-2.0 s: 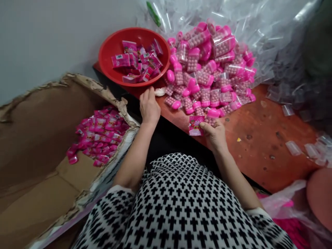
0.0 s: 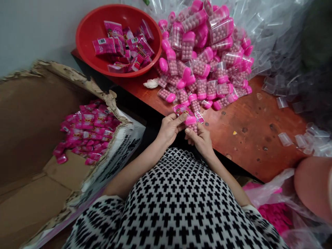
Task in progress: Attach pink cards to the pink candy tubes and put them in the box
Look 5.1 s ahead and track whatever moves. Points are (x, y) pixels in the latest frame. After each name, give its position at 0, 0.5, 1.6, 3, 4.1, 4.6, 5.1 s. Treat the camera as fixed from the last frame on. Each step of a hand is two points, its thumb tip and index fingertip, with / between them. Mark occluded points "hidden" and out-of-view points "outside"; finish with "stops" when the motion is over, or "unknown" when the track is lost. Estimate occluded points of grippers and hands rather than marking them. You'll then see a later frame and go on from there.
pink printed card sleeve: (181, 111) (188, 111) (115, 105) hidden hidden hidden hidden
pink-capped candy tube: (191, 124) (193, 122) (117, 105) hidden hidden hidden hidden
pink printed card sleeve: hidden hidden (192, 122) (191, 120) (181, 131) (163, 129) (143, 127)
pink-capped candy tube: (195, 103) (195, 103) (195, 103) (195, 103) hidden hidden (175, 128)
left hand: (190, 115)/(186, 117) (195, 119)/(189, 124) (126, 107)/(144, 105) (194, 123)/(192, 125) (184, 125)/(179, 130) unknown
right hand: (185, 129)/(188, 131) (188, 127)/(188, 129) (203, 117)/(202, 117) (193, 118)/(199, 110) unknown

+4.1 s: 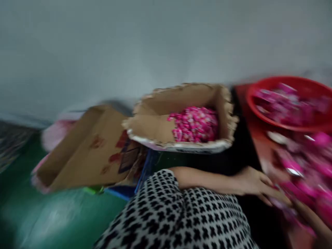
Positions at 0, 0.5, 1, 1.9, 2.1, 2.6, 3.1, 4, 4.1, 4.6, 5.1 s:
pink printed card sleeve: (279, 199) (263, 176) (249, 158) (287, 159) (285, 161) (295, 168) (297, 180) hidden hidden hidden hidden
pink-capped candy tube: hidden hidden (293, 194) (290, 184) (293, 184) (289, 187) (300, 190) hidden hidden hidden hidden
pink printed card sleeve: hidden hidden hidden (313, 213) (313, 213) (313, 213) (313, 213) (314, 214) (313, 214) (309, 211) (295, 197)

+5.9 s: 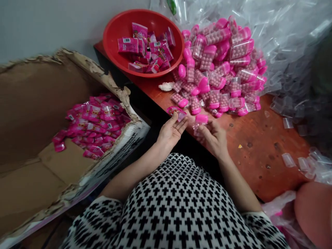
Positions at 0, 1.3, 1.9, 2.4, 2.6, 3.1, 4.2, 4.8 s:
pink printed card sleeve: (176, 113) (190, 112) (188, 116) hidden hidden hidden hidden hidden
pink-capped candy tube: (200, 126) (194, 125) (190, 119) hidden hidden hidden hidden hidden
pink printed card sleeve: hidden (210, 121) (210, 121) (210, 121) (211, 125) (212, 126) (194, 127) (160, 124)
pink-capped candy tube: hidden hidden hidden (196, 105) (196, 105) (196, 105) (196, 105) (189, 115)
left hand: (176, 113)/(178, 114) (200, 121)/(194, 125) (199, 127)/(195, 130) (200, 130)/(198, 120) (204, 128)/(206, 126) (205, 129)/(206, 125) (194, 128)/(192, 133) (165, 117)/(164, 122)
right hand: (200, 124)/(200, 120) (193, 127)/(194, 127) (194, 128)/(198, 126) (226, 120)/(225, 123) (221, 123)/(220, 127) (216, 128)/(215, 130) (196, 125)/(201, 121) (173, 104)/(168, 103)

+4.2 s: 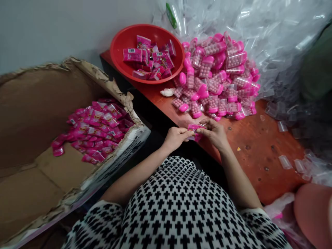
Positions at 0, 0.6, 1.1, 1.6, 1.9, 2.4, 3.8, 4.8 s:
pink printed card sleeve: (195, 130) (163, 127) (155, 121) (172, 117) (175, 117) (180, 115) (145, 112) hidden
pink-capped candy tube: (181, 105) (183, 106) (185, 106) (185, 130) (185, 129) (185, 127) (141, 111) hidden
pink-capped candy tube: (196, 109) (189, 119) (192, 117) stops
left hand: (195, 131)/(192, 136) (168, 120)/(167, 126) (157, 115)/(157, 119) (171, 111)/(172, 116) (174, 111)/(175, 116) (189, 119)/(184, 119) (146, 116)/(159, 115) (210, 133)/(207, 124)
right hand: (197, 128)/(201, 124) (175, 108)/(170, 108) (179, 109)/(182, 106) (180, 138)/(183, 137) (181, 138)/(184, 137) (182, 136)/(185, 134) (197, 127)/(202, 124) (211, 127)/(214, 123)

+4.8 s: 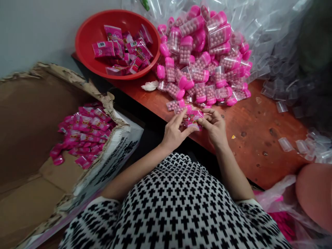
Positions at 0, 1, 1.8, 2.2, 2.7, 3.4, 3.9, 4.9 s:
pink printed card sleeve: (193, 119) (156, 121) (159, 115) (162, 112) (167, 111) (166, 111) (166, 111) (160, 116)
pink-capped candy tube: hidden (179, 103) (168, 127) (172, 124) (171, 122) (166, 117) (165, 116) (158, 119)
left hand: (196, 125)/(194, 115) (154, 118)/(153, 122) (157, 113)/(160, 119) (167, 116)/(169, 120) (172, 117)/(171, 121) (173, 118)/(170, 124) (173, 119)/(172, 122) (165, 128)/(166, 132)
right hand: (197, 118)/(201, 113) (178, 109)/(184, 100) (164, 135)/(169, 132) (168, 132)/(172, 128) (168, 132)/(173, 129) (166, 132)/(171, 129) (167, 131)/(173, 127) (158, 134)/(172, 125)

